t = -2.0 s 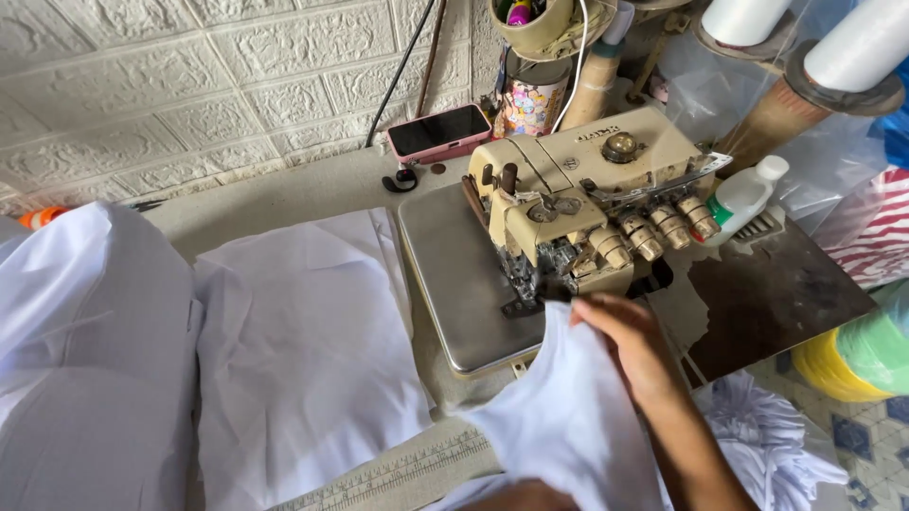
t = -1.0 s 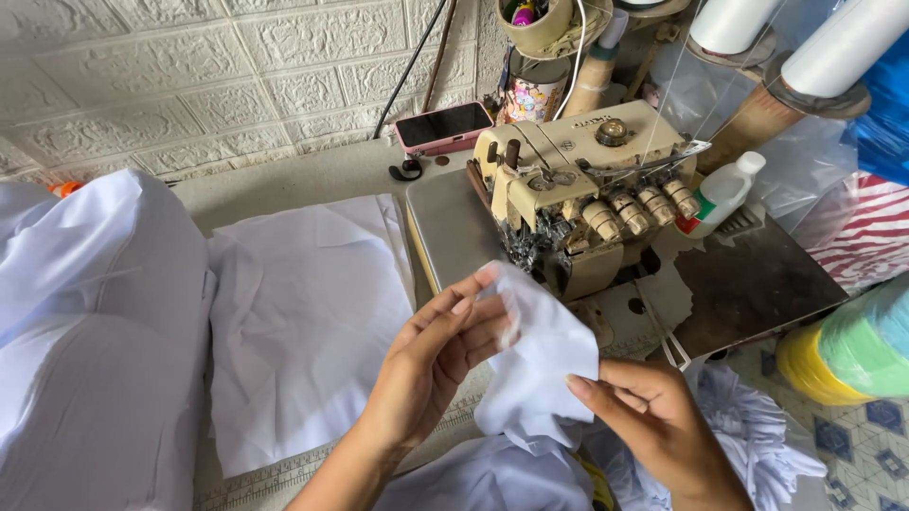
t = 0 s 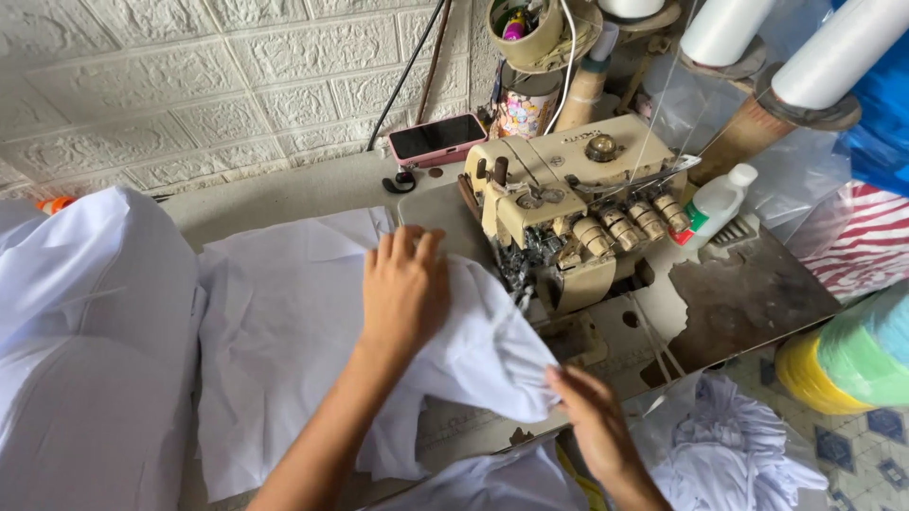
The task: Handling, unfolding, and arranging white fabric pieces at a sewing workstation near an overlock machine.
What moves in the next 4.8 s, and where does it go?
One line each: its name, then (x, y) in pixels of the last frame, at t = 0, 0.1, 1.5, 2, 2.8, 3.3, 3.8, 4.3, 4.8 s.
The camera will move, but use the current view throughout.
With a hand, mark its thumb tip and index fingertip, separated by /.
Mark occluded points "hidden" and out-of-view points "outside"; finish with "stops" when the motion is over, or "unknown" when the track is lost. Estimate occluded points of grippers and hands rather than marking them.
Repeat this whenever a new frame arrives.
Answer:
white fabric piece: (462, 348) (472, 351) (514, 325) (501, 304) (490, 302) (502, 362) (473, 375) (472, 378) (477, 384)
left hand: (441, 260)/(442, 242) (458, 279)/(460, 257) (508, 337)/(482, 338) (514, 350)/(507, 330) (469, 295)/(469, 303) (440, 361)/(417, 343) (377, 372)/(367, 408) (386, 412)/(399, 424) (408, 453)/(427, 452)
right hand: (555, 375)/(533, 390) (550, 375)/(524, 381) (546, 403)/(531, 407) (543, 395)/(560, 400) (565, 352)/(556, 349) (655, 443)/(560, 441) (622, 455)/(557, 439) (590, 439)/(564, 447) (588, 459)/(546, 445)

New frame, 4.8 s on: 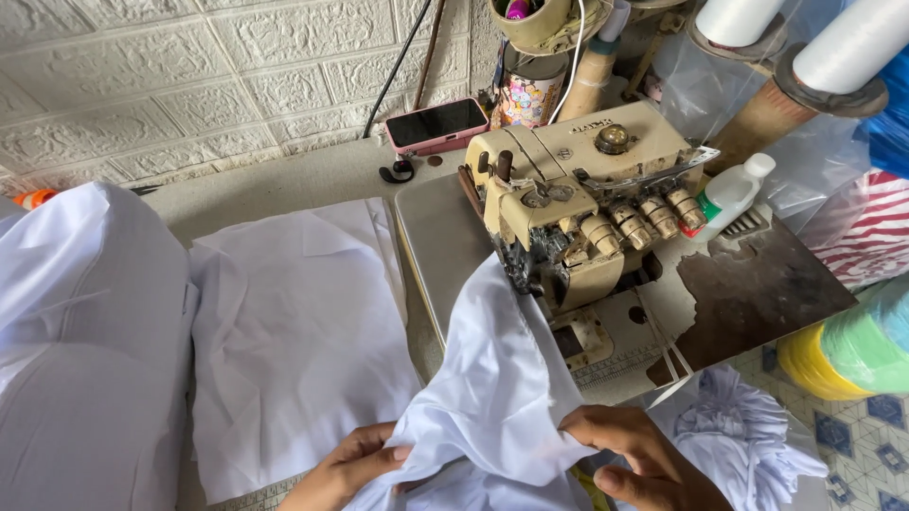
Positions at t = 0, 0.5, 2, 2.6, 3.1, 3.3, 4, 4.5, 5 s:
white fabric piece: (486, 397) (465, 396) (472, 509) outside stops
white fabric piece: (301, 341) (301, 341) (301, 341) (298, 347) (291, 351) (289, 350) (308, 354) (302, 329) (152, 134)
left hand: (411, 454)/(430, 452) (412, 494)/(408, 475) outside (403, 417)/(403, 413) (399, 417)/(406, 413) (402, 415)/(405, 411) (299, 349)/(309, 334) (224, 408)/(225, 419) outside
right hand: (599, 469)/(553, 449) (561, 502)/(563, 483) (557, 499)/(571, 493) outside (423, 408)/(421, 408) (427, 403)/(416, 406) (381, 388)/(366, 363) (354, 254)/(357, 259) (415, 114)/(411, 77)

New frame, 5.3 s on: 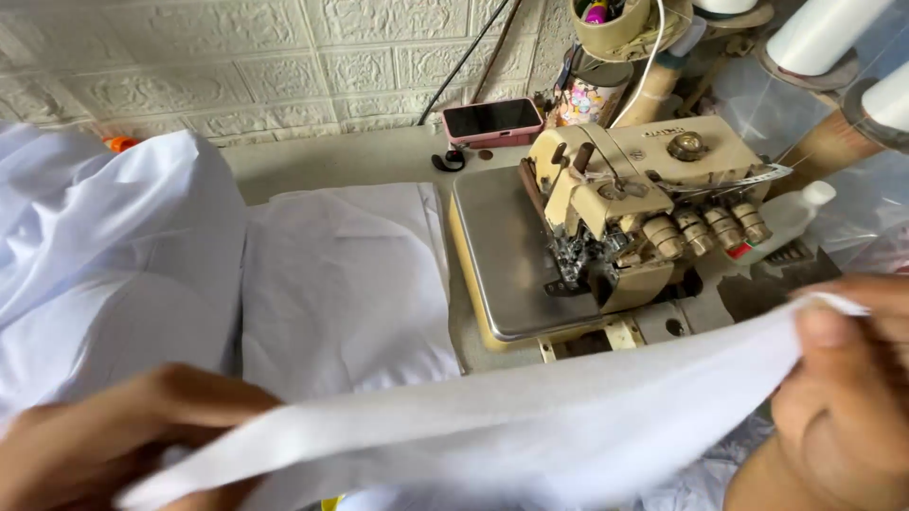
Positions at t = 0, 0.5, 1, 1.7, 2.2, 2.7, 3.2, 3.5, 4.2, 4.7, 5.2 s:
white fabric piece: (511, 426) (481, 396) (488, 390) (543, 398) (551, 376) (509, 311) (557, 390) (604, 371) (571, 426) (489, 384) (494, 380)
left hand: (256, 384)/(275, 358) (549, 349)/(547, 300) (568, 330)/(560, 280) (518, 439)/(517, 426) (502, 470)/(510, 424) (526, 342)/(531, 321) (529, 449)/(550, 426) (579, 370)/(566, 292) (568, 409)/(593, 410) (372, 294)/(398, 296) (567, 354)/(566, 297)
right hand: (805, 301)/(792, 289) (583, 302)/(586, 294) (583, 373)/(580, 356) (596, 456)/(596, 466) (606, 429)/(603, 439) (592, 293)/(585, 292) (612, 318)/(606, 344) (620, 336)/(623, 364) (666, 352)/(573, 318) (600, 350)/(601, 337) (574, 349)/(567, 336)

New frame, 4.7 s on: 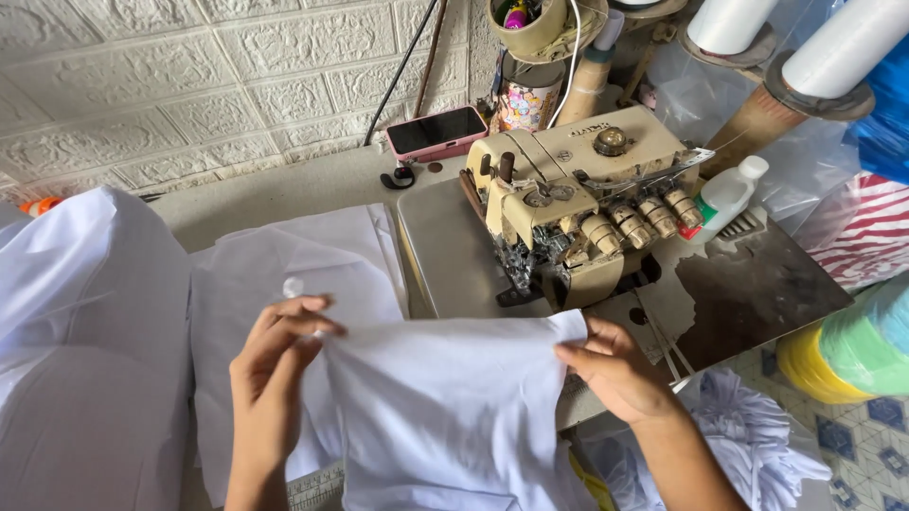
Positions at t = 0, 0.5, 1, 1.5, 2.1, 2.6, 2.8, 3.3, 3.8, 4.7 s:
white fabric piece: (452, 412) (458, 405) (463, 406) (508, 411) (518, 407) (452, 332) (438, 313) (575, 379) (560, 399) (542, 411)
left hand: (312, 339)/(340, 337) (526, 369)/(517, 311) (539, 347)/(516, 293) (470, 434)/(429, 439) outside/(484, 448) (474, 363)/(471, 325) (452, 346)/(446, 328) (537, 391)/(523, 341) (518, 442)/(517, 455) (538, 432)/(523, 388)
right hand: (563, 358)/(562, 345) (539, 359)/(532, 346) (552, 397)/(550, 382) (569, 444)/(565, 441) (579, 442)/(584, 453) (542, 306)/(538, 307) (546, 332)/(540, 331) (566, 298)/(576, 326) (594, 308)/(579, 303) (553, 414)/(560, 428)

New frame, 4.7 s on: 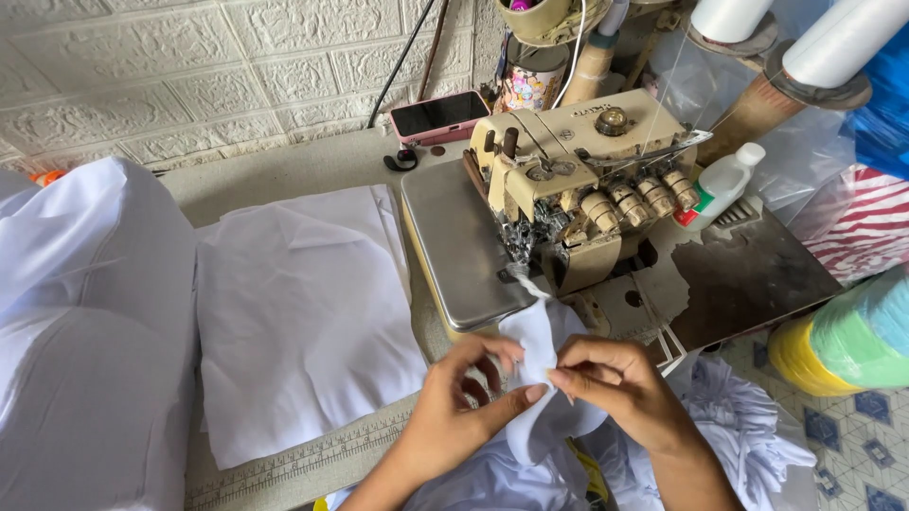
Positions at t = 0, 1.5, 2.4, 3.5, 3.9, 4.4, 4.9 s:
white fabric piece: (543, 376) (486, 331) (475, 319) (513, 367) (490, 370) (459, 354) (490, 358)
left hand: (539, 393)/(525, 354) (462, 231)/(456, 215) (542, 303)/(498, 230) (472, 365)/(443, 340) (419, 368)/(429, 381) (368, 329)/(343, 368) (441, 390)/(470, 380)
right hand: (553, 380)/(558, 394) (565, 334)/(539, 337) (555, 323)/(530, 309) (601, 456)/(611, 461) (588, 470)/(630, 452) (552, 413)/(559, 409) (556, 447)/(542, 413)

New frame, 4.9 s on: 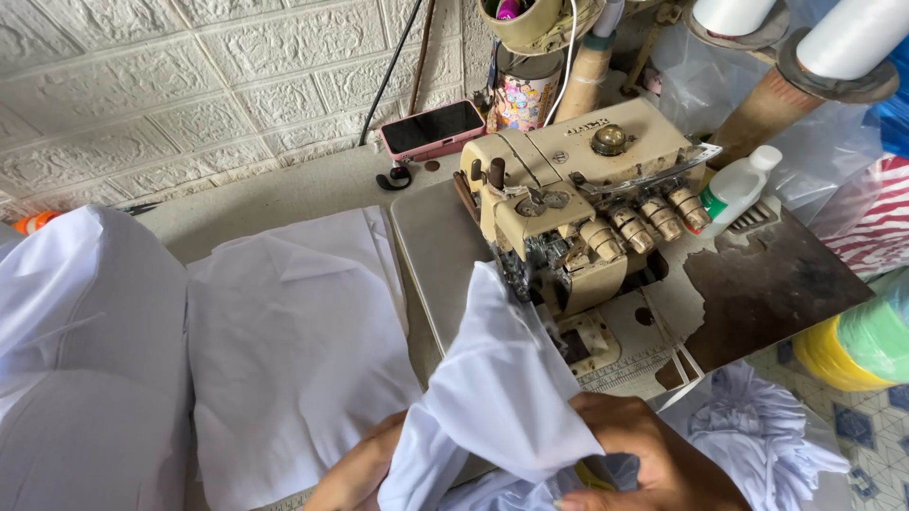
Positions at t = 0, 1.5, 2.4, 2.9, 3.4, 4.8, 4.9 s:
white fabric piece: (490, 390) (448, 337) outside stops
left hand: (438, 429)/(470, 413) (417, 398)/(451, 419) (394, 488)/(394, 465) (402, 424)/(399, 424) (397, 428)/(404, 417) stops
right hand: (557, 507)/(543, 463) (516, 367)/(519, 331) outside (461, 441)/(462, 445) (420, 417)/(415, 419) stops

